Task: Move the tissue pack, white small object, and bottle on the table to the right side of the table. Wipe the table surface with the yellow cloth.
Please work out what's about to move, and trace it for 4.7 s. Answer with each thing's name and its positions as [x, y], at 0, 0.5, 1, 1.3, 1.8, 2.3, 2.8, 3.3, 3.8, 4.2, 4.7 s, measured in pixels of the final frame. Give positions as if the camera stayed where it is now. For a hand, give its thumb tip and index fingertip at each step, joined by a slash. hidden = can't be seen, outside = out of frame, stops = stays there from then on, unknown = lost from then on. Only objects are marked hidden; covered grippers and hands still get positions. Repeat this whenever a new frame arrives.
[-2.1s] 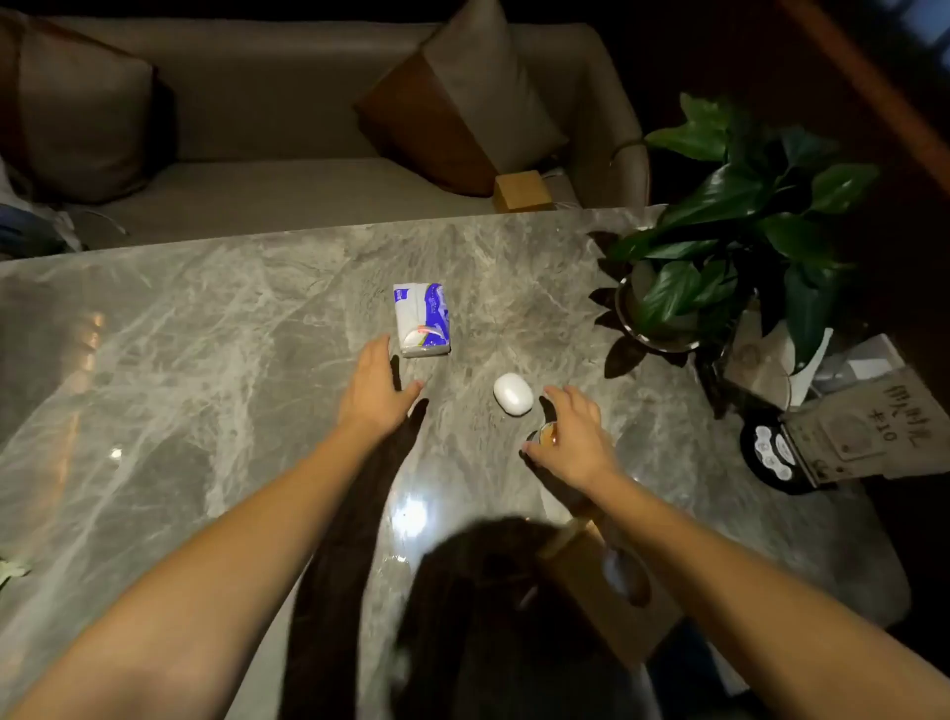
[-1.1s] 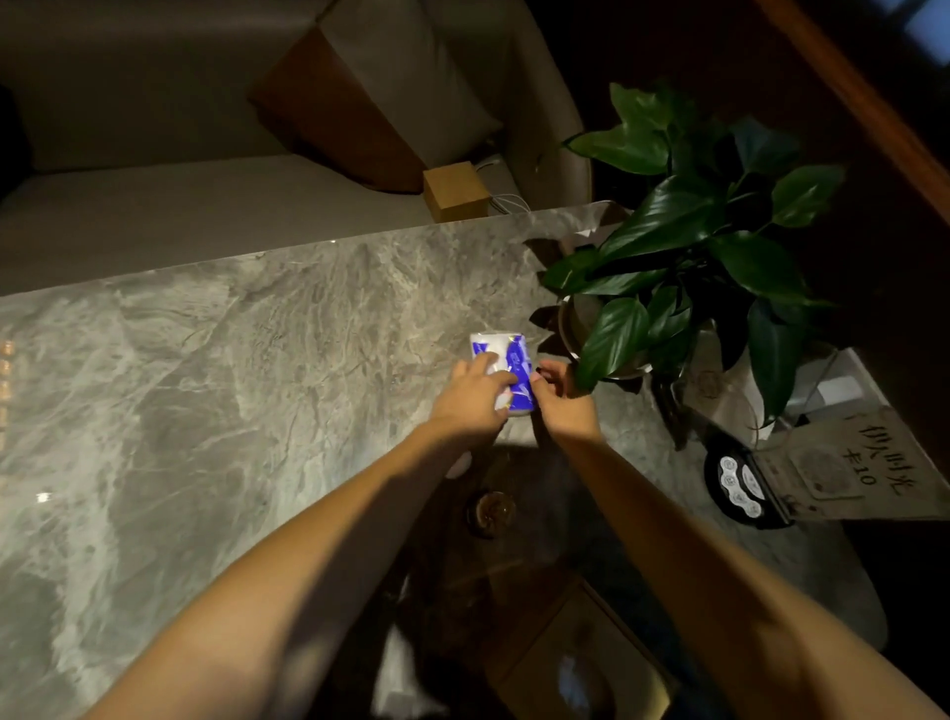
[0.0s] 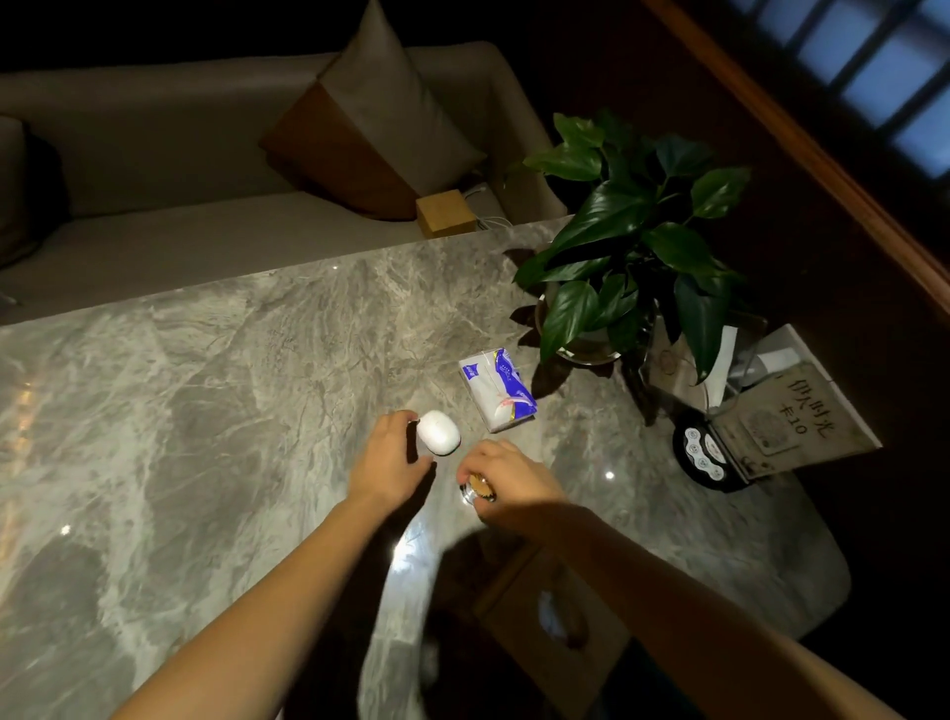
small white oval case: [438, 432] [439, 433] [417, 367] [456, 322] [476, 323] stops
small dark bottle with gold cap: [477, 490] [594, 482] [558, 428] [557, 426] [545, 435] [617, 479] stops
yellow cloth: outside outside outside outside outside outside outside outside outside outside [202, 617]
left hand: [431, 457]/[416, 418] [447, 452]/[425, 414] [425, 385]/[409, 347] [463, 339]/[449, 306] [465, 339]/[443, 313] [310, 394]/[268, 324] outside outside outside outside [4, 587]/outside
right hand: [475, 494]/[458, 474] [586, 498]/[585, 471] [548, 420]/[550, 416] [544, 414]/[545, 412] [541, 425]/[536, 426] [393, 400]/[389, 337] [125, 485]/[99, 412] outside outside outside [44, 693]/[50, 616]

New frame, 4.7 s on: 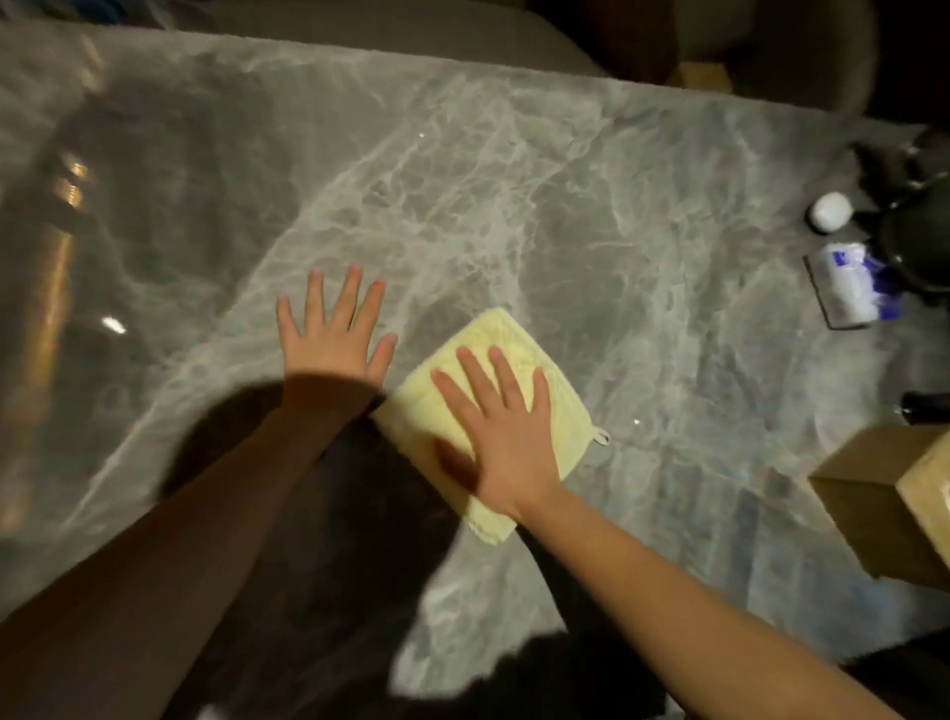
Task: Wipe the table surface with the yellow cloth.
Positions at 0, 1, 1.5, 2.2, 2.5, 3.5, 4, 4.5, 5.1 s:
yellow cloth: [487, 423] [620, 542] [702, 404] [616, 330] [630, 576] [608, 151] [635, 497] [692, 362] [673, 141]
left hand: [389, 333]/[373, 281] [548, 314]/[550, 267] [567, 308]/[557, 257] [576, 281]/[548, 237] [561, 310]/[552, 262] [538, 281]/[513, 221] [588, 330]/[581, 274] [554, 337]/[554, 283] [555, 329]/[561, 277]
right hand: [439, 441]/[441, 373] [587, 569]/[574, 499] [680, 366]/[716, 329] [591, 342]/[602, 280] [603, 588]/[603, 525] [570, 148]/[587, 102] [596, 505]/[620, 438] [661, 347]/[688, 304] [642, 127]/[667, 94]

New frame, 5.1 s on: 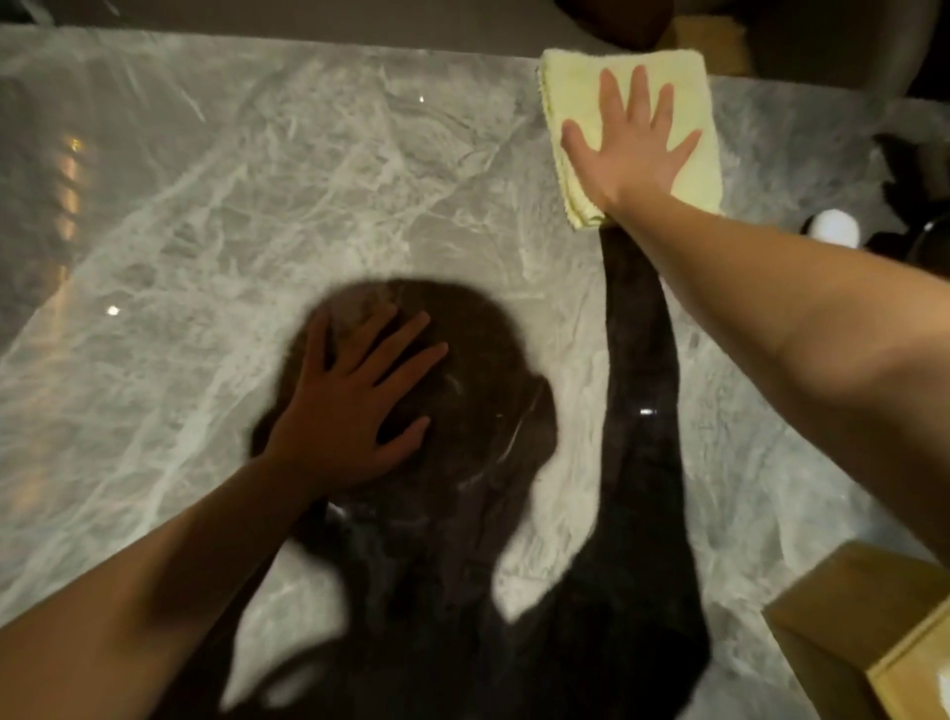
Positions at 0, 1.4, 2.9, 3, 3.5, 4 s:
yellow cloth: [631, 137] [527, 174] [405, 329] [408, 226] [395, 179] [322, 718]
left hand: [425, 416]/[440, 343] [388, 340]/[389, 279] [210, 396]/[213, 309] [216, 395]/[217, 308] [211, 396]/[217, 312] [191, 433]/[199, 359]
right hand: [571, 127]/[611, 78] [462, 155]/[508, 101] [343, 308]/[382, 251] [347, 207]/[385, 156] [322, 181]/[360, 120] outside/[284, 629]

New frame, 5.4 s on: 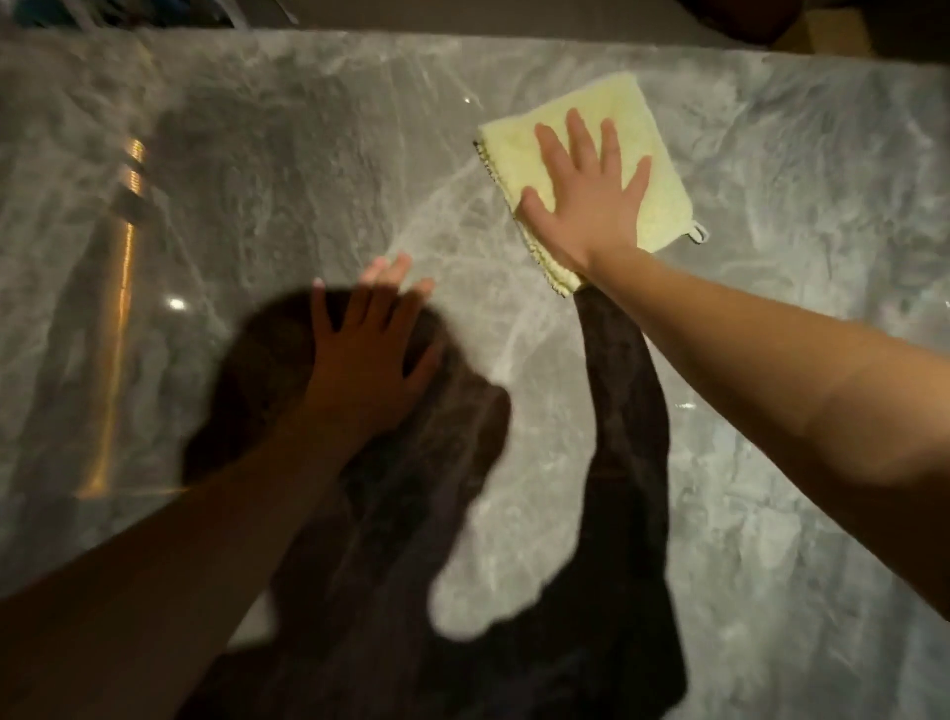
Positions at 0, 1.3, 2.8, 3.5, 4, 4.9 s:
yellow cloth: [586, 178] [469, 178] [458, 636] [369, 93] [366, 282] [315, 585]
left hand: [438, 346]/[424, 283] [348, 308]/[320, 245] [271, 394]/[246, 323] [260, 385]/[236, 320] [251, 382]/[217, 303] [156, 379]/[147, 310]
right hand: [525, 190]/[543, 125] [406, 169]/[426, 115] [388, 696]/[385, 597] [290, 100]/[308, 32] [300, 317]/[305, 242] [249, 633]/[250, 545]

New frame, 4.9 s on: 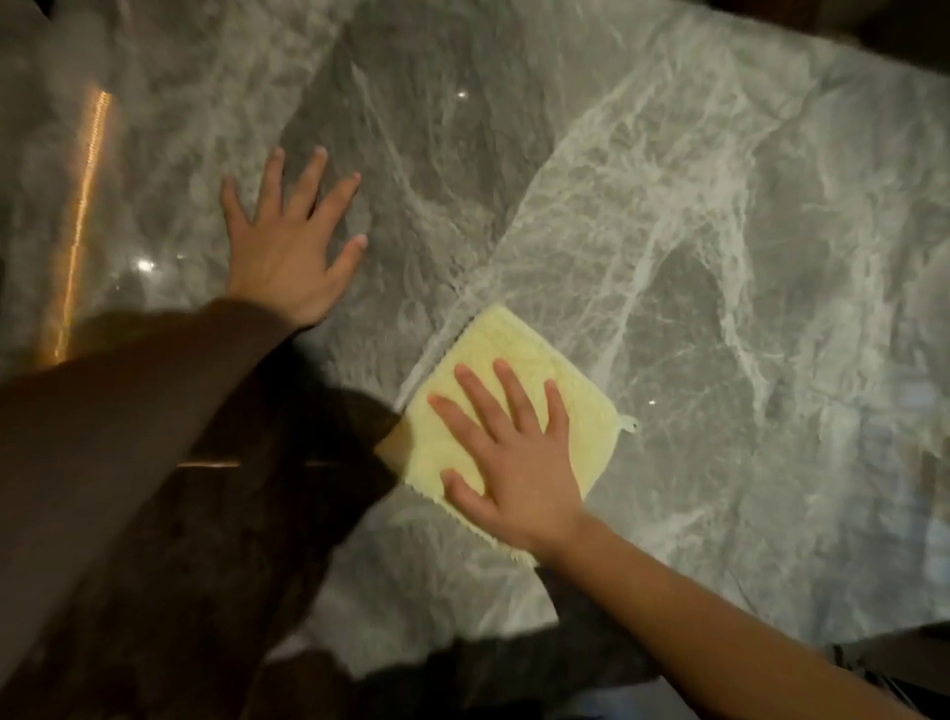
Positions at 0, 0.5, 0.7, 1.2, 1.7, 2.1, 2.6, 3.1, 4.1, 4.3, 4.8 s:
yellow cloth: [502, 430] [478, 32] outside [464, 238] [433, 587] [389, 496] [344, 94] outside [331, 548] [307, 401] [217, 20]
left hand: [363, 239]/[349, 178] [359, 243]/[347, 184] [362, 239]/[346, 177] [347, 222]/[314, 160] [295, 331]/[275, 260] [227, 285]/[202, 222] [214, 247]/[192, 188] [218, 250]/[194, 194] [150, 287]/[126, 227] [116, 231]/[89, 188] [145, 256]/[106, 211]
right hand: [443, 470]/[437, 397] [422, 26]/outside outside [399, 284]/[395, 210] [380, 683]/[351, 585] [328, 559]/[314, 474] [278, 99]/[285, 32] outside [280, 644]/[245, 568] [249, 475]/[222, 387] [138, 40]/outside

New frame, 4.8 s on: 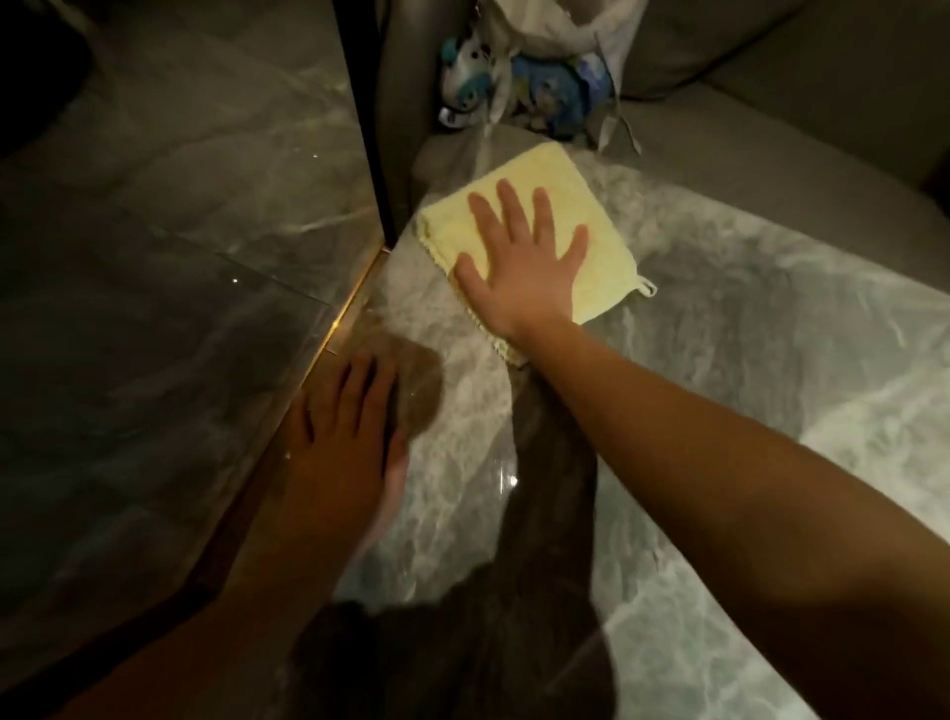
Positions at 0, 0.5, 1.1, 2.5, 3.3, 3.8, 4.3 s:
yellow cloth: [527, 246] [524, 202] [571, 628] [434, 546] outside [239, 719] outside
left hand: [398, 429]/[381, 374] [400, 424]/[382, 366] [414, 627]/[367, 557] [338, 704]/[285, 621] outside outside outside
right hand: [463, 252]/[478, 194] [460, 222]/[472, 162] [523, 708]/[488, 618] [375, 625]/[342, 552] outside outside outside

